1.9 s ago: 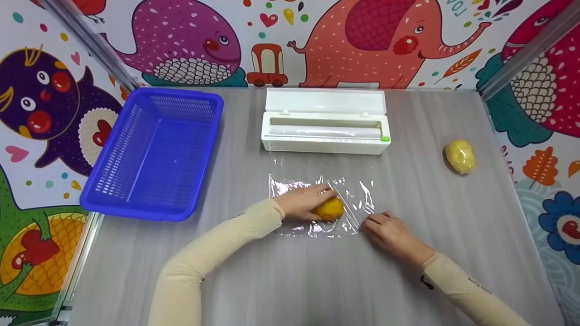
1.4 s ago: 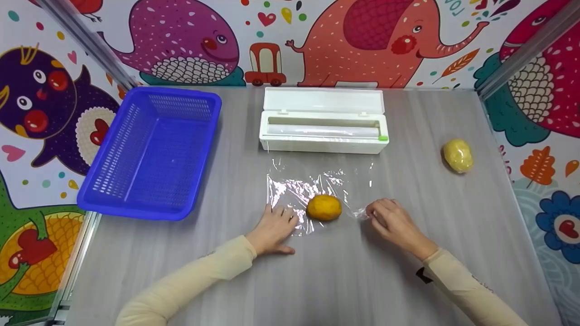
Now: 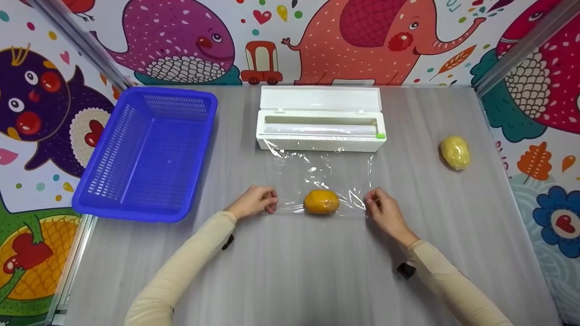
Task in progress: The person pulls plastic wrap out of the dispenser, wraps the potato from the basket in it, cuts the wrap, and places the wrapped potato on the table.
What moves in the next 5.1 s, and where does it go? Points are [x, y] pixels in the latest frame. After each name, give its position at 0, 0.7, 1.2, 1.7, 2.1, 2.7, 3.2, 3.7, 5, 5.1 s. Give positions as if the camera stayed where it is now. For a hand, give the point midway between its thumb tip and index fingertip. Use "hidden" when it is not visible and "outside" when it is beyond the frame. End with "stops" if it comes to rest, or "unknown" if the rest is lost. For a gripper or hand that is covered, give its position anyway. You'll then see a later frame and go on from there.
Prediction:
orange-yellow potato: [321, 202] [321, 202] [321, 202] [321, 202] [321, 202] [321, 202] [320, 191] [326, 188] [325, 198] [325, 199]
left hand: [277, 206] [276, 208] [276, 204] [270, 201] [263, 196] [266, 197] [290, 204] [315, 213] [319, 208] [319, 209]
right hand: [367, 204] [361, 209] [360, 211] [361, 210] [361, 210] [348, 199] [325, 193] [328, 189] [327, 201] [333, 202]

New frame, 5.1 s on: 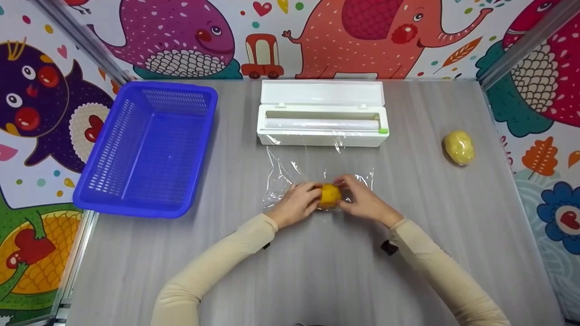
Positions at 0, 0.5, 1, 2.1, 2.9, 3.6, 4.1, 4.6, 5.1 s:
orange-yellow potato: [326, 196] [326, 196] [325, 196] [323, 198] [322, 196] [323, 190] [321, 187] [322, 185] [326, 181]
left hand: [321, 204] [321, 204] [319, 196] [319, 196] [317, 193] [317, 195] [315, 193] [305, 192] [322, 186]
right hand: [335, 198] [343, 207] [344, 199] [343, 196] [339, 194] [336, 193] [331, 191] [331, 189] [331, 186]

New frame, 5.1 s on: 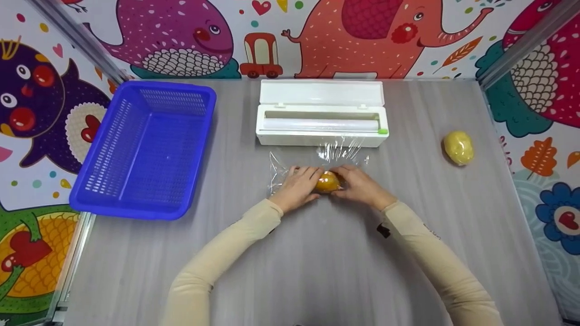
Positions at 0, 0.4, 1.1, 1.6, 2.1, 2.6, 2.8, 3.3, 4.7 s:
orange-yellow potato: [325, 182] [324, 179] [323, 172] [323, 166] [324, 162] stops
clear plastic wrap sheet: [322, 170] [321, 168] [321, 165] [322, 162] [324, 160] [322, 157] [322, 157] [323, 156] [330, 156]
left hand: [322, 187] [321, 183] [320, 172] [322, 164] [320, 161] [320, 161] [320, 161] [312, 161] [366, 140]
right hand: [331, 187] [333, 182] [329, 177] [330, 172] [330, 166] [332, 163] [329, 162] [331, 162] [373, 138]

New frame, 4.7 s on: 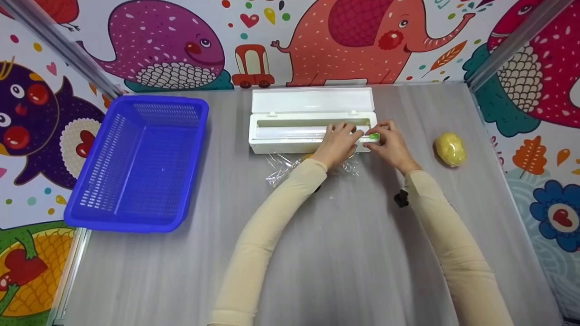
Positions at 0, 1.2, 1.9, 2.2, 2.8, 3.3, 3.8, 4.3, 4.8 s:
green slide cutter: [373, 137] [374, 137] hidden hidden [264, 137] [255, 136] stops
left hand: [358, 146] [369, 141] [337, 141] [298, 142] [265, 142] [254, 141] [288, 143] [299, 143] [301, 143]
right hand: [365, 143] [368, 145] [367, 144] [368, 145] [368, 145] [368, 144] [366, 144] [369, 143] [336, 144]

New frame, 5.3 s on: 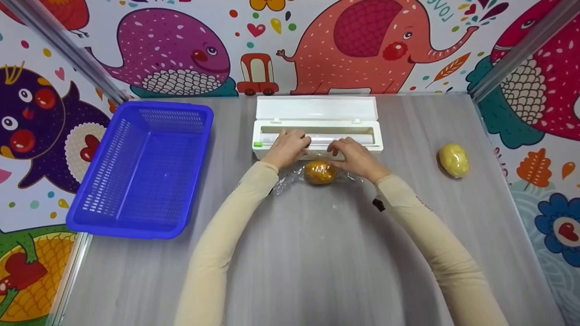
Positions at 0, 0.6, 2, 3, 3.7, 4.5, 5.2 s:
orange-yellow potato: [320, 172] [320, 172] [322, 170] [321, 169] [320, 172] [322, 180] [323, 186]
clear plastic wrap sheet: [320, 170] [320, 170] [322, 169] [321, 169] [320, 172] [322, 180] [323, 186]
left hand: [307, 154] [316, 163] [317, 173] [305, 179] [316, 170] [319, 176] [321, 182]
right hand: [328, 161] [329, 162] [326, 174] [340, 176] [336, 180] [340, 194] [338, 200]

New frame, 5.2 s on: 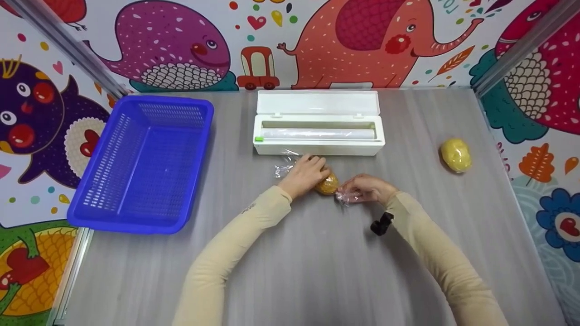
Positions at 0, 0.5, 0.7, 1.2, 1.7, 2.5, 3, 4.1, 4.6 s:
right hand: [339, 195] [340, 195] [340, 193] [339, 181] [337, 186] [333, 176] [337, 175] [329, 180] [328, 177]

